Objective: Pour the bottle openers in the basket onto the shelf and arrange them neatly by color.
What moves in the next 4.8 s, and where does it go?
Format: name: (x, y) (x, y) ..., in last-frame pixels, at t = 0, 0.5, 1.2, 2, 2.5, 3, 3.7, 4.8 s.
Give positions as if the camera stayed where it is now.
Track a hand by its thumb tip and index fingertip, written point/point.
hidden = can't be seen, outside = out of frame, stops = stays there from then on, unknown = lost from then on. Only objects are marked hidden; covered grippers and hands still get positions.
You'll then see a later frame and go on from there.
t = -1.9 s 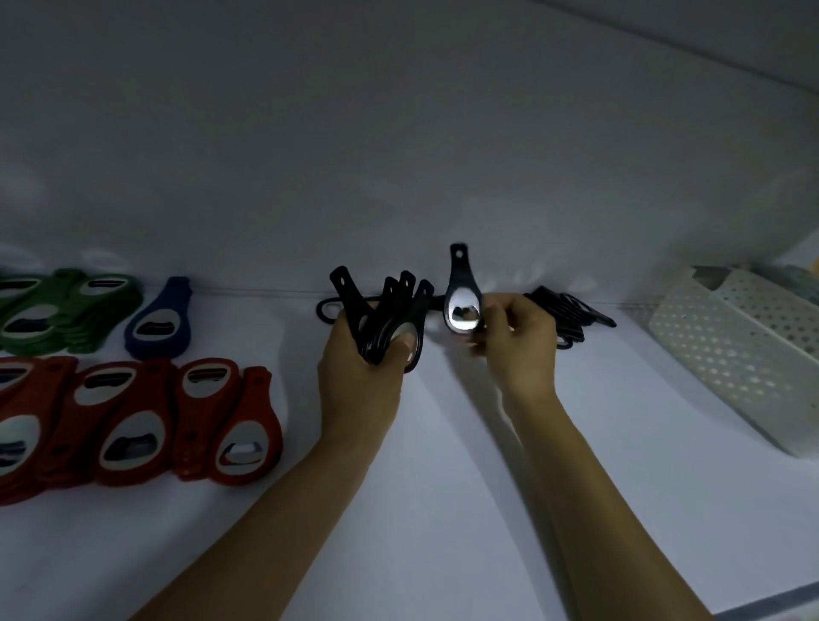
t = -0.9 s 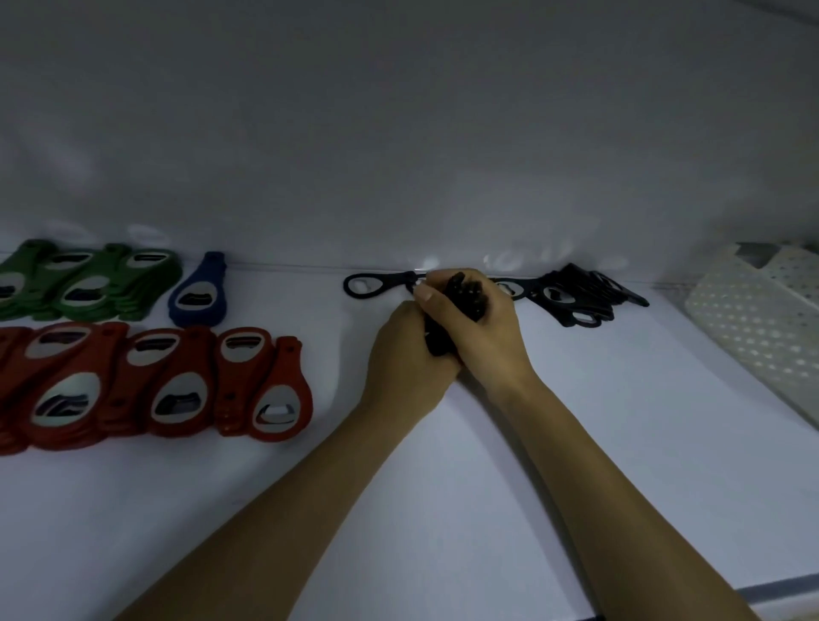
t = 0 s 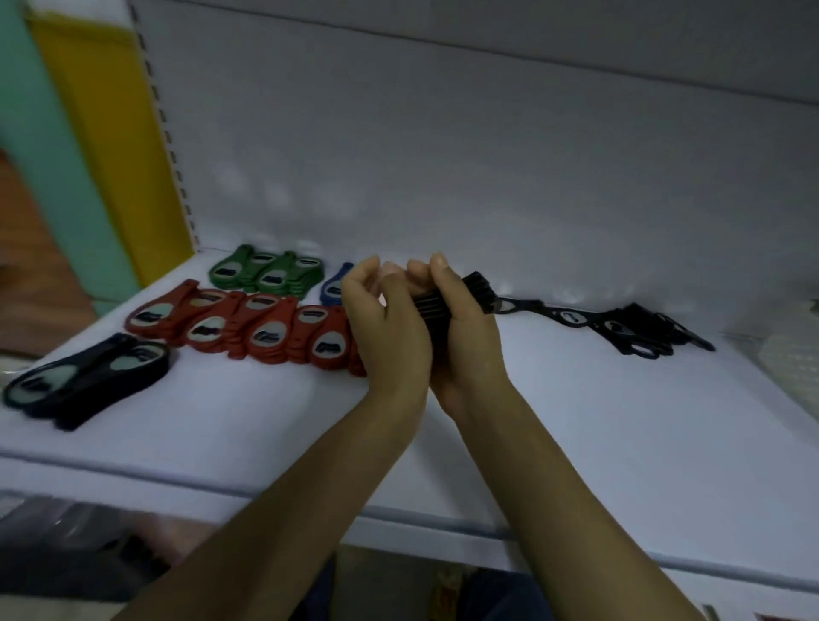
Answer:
stack of black bottle openers: (445, 307) (215, 363) (174, 398) (169, 397) (164, 394) hidden hidden hidden
left hand: (390, 266)/(383, 255) (188, 379)/(179, 362) (54, 404)/(31, 356) (97, 432)/(120, 367) (98, 429)/(122, 374) (227, 400)/(245, 319) (514, 324)/(507, 295) (467, 285)/(482, 295)
right hand: (426, 266)/(403, 275) (196, 308)/(176, 333) (168, 364)/(170, 370) (154, 367)/(168, 368) (159, 358)/(155, 369) (267, 324)/(277, 314) (543, 354)/(562, 369) (477, 304)/(467, 308)

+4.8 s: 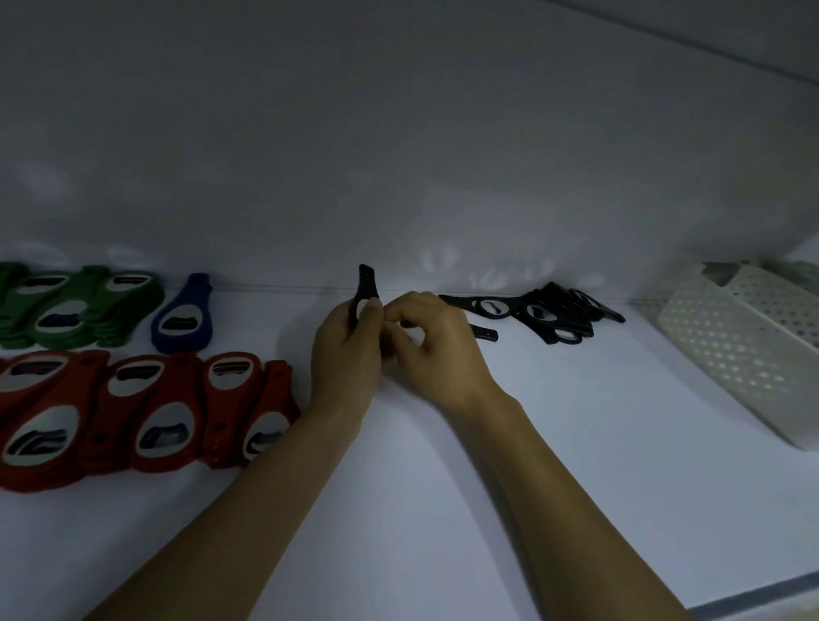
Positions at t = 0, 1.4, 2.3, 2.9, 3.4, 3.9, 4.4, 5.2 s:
stack of black bottle openers: (366, 301) (385, 301) (382, 313) (372, 305) (354, 299) (382, 311) (383, 310) (380, 304)
black bottle opener: (484, 306) (484, 306) (469, 303) (481, 307) (481, 307) (451, 319) (452, 306) (412, 313)
left hand: (372, 295)/(392, 305) (400, 301)/(398, 296) (390, 311)/(381, 295) (371, 301)/(365, 296) (366, 289)/(363, 289) (384, 309)/(381, 299) (394, 316)/(380, 294) (375, 297)/(391, 293)
right hand: (388, 321)/(376, 325) (408, 304)/(406, 304) (490, 304)/(489, 300) (414, 293)/(406, 265) (407, 313)/(377, 302) (459, 317)/(469, 302) (455, 298)/(451, 309) (422, 307)/(414, 311)

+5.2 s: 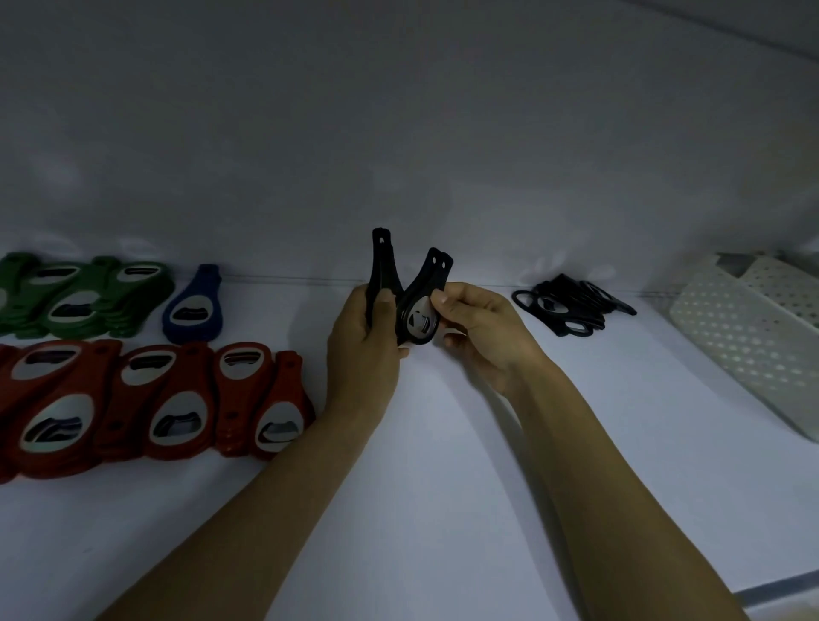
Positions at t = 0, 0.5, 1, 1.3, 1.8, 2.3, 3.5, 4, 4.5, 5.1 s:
stack of black bottle openers: (390, 294) (407, 296) (413, 301) (407, 303) (367, 290) (434, 295) (438, 300) (514, 352) (232, 591) outside
black bottle opener: hidden hidden (511, 314) (465, 287) (408, 271) hidden hidden hidden hidden hidden
left hand: (385, 287)/(402, 283) (413, 311)/(411, 298) (419, 313)/(416, 303) (415, 309)/(408, 294) (370, 285)/(367, 279) (430, 319)/(430, 293) (428, 331)/(421, 309) (507, 369)/(501, 336) (249, 536)/(231, 532) outside
right hand: (432, 297)/(424, 301) (459, 274)/(451, 286) (520, 311)/(514, 299) (478, 271)/(473, 256) (427, 287)/(438, 264) (402, 278)/(397, 287) (409, 284)/(405, 307) (519, 289)/(504, 310) (222, 434)/(243, 357) outside

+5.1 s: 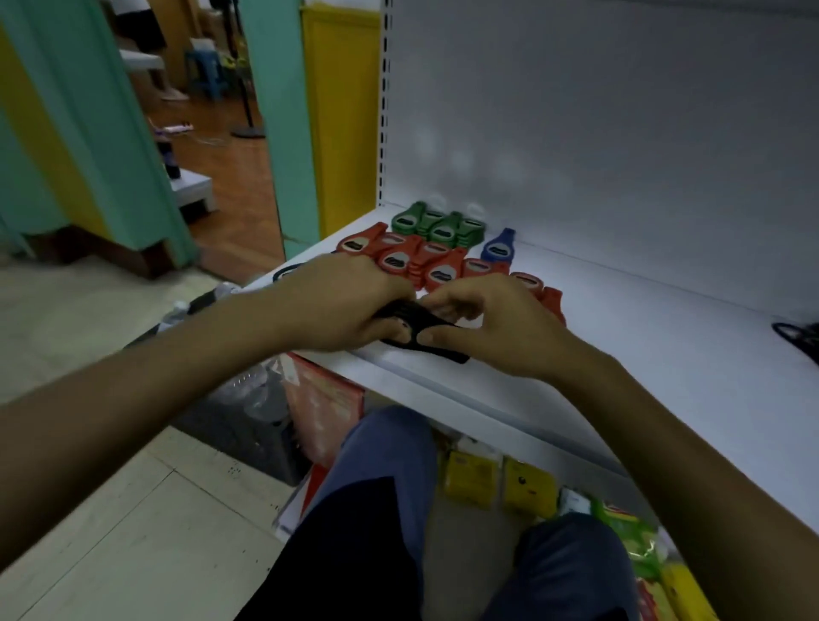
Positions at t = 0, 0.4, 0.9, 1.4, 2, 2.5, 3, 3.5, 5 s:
stack of black bottle openers: (422, 330) (415, 309) (375, 306) (361, 301) (369, 300) (368, 300) (360, 300) (381, 302) hidden
pile of black bottle openers: (801, 338) (801, 338) (801, 338) (801, 338) (801, 338) (801, 338) (801, 338) (801, 338) (765, 358)
left hand: (413, 321)/(405, 303) (346, 289)/(355, 281) (323, 305)/(336, 312) (323, 302)/(338, 307) (339, 317)/(335, 309) (343, 322)/(332, 305) (350, 327)/(333, 304) (624, 368)/(625, 349) (806, 392)/(757, 309)
right hand: (418, 330)/(411, 302) (418, 297)/(429, 307) (381, 287)/(401, 312) (381, 304)/(382, 312) (392, 301)/(397, 300) (392, 289)/(390, 270) (379, 290)/(372, 283) (686, 350)/(676, 348) (787, 321)/(752, 336)

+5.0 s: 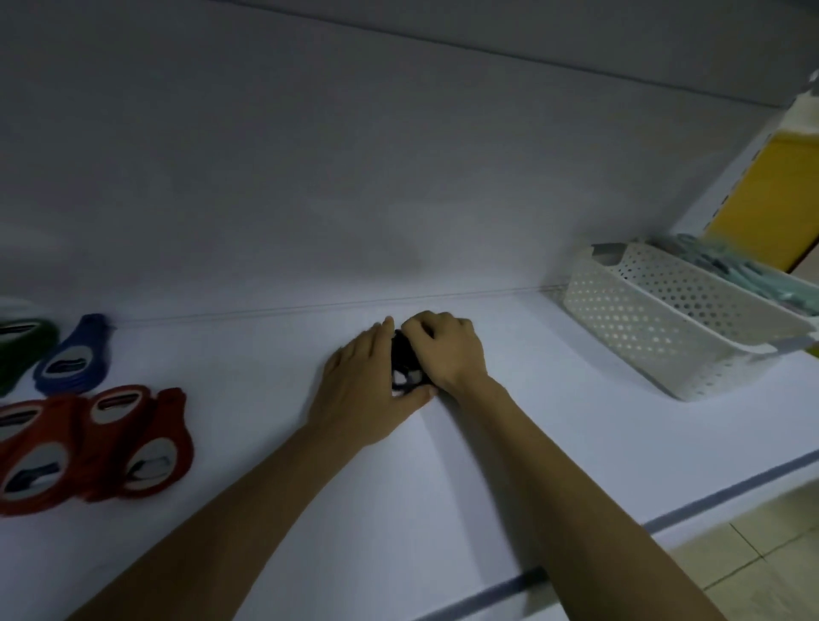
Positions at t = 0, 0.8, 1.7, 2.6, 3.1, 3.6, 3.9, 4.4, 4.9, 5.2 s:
stack of black bottle openers: hidden (353, 332) (327, 341) (318, 329) (346, 345) (313, 339) (330, 341) (335, 340) (343, 338) (343, 345)
pile of black bottle openers: (407, 362) (425, 349) (408, 352) (411, 370) stops
black bottle opener: hidden hidden hidden hidden hidden hidden (433, 352) (385, 310) (353, 335) hidden
left hand: (441, 383)/(388, 312) (329, 319)/(364, 345) (329, 342)/(346, 327) (335, 322)/(341, 337) (358, 343)/(355, 348) (339, 316)/(343, 332) (346, 330)/(349, 332) (328, 320)/(349, 320) (355, 335)/(357, 320) (359, 348)/(362, 333)
right hand: (408, 319)/(400, 333) (346, 363)/(342, 348) (404, 347)/(419, 315) (350, 361)/(343, 360) (431, 334)/(427, 354) (348, 360)/(333, 359) (421, 340)/(420, 343) (402, 318)/(395, 317) (408, 340)/(395, 325) (432, 356)/(433, 366)

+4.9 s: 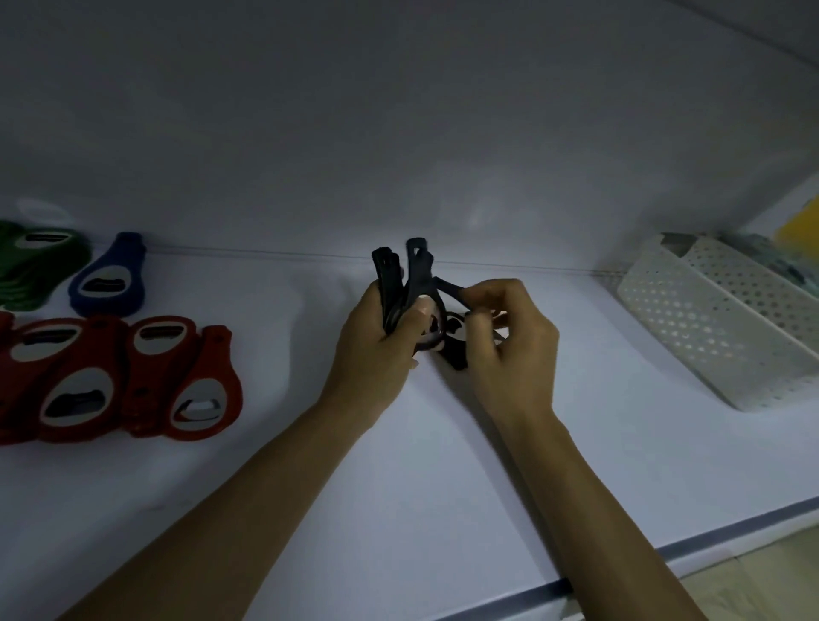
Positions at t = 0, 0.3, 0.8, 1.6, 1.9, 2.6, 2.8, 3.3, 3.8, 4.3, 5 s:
stack of black bottle openers: (409, 297) (408, 304) (421, 304) (448, 320) (448, 330) (432, 346) (372, 371) outside outside outside outside
black bottle opener: hidden (483, 329) (462, 278) hidden hidden hidden hidden hidden hidden hidden hidden
left hand: (424, 295)/(426, 279) (424, 309)/(431, 293) (473, 313)/(445, 299) (455, 344)/(455, 311) (451, 352)/(453, 338) (430, 367)/(427, 332) (372, 400)/(365, 349) outside outside outside outside
right hand: (481, 309)/(464, 290) (489, 328)/(486, 339) (475, 290)/(464, 271) (412, 313)/(434, 279) (414, 313)/(414, 280) (406, 315)/(394, 294) (352, 322)/(325, 339) outside outside outside outside

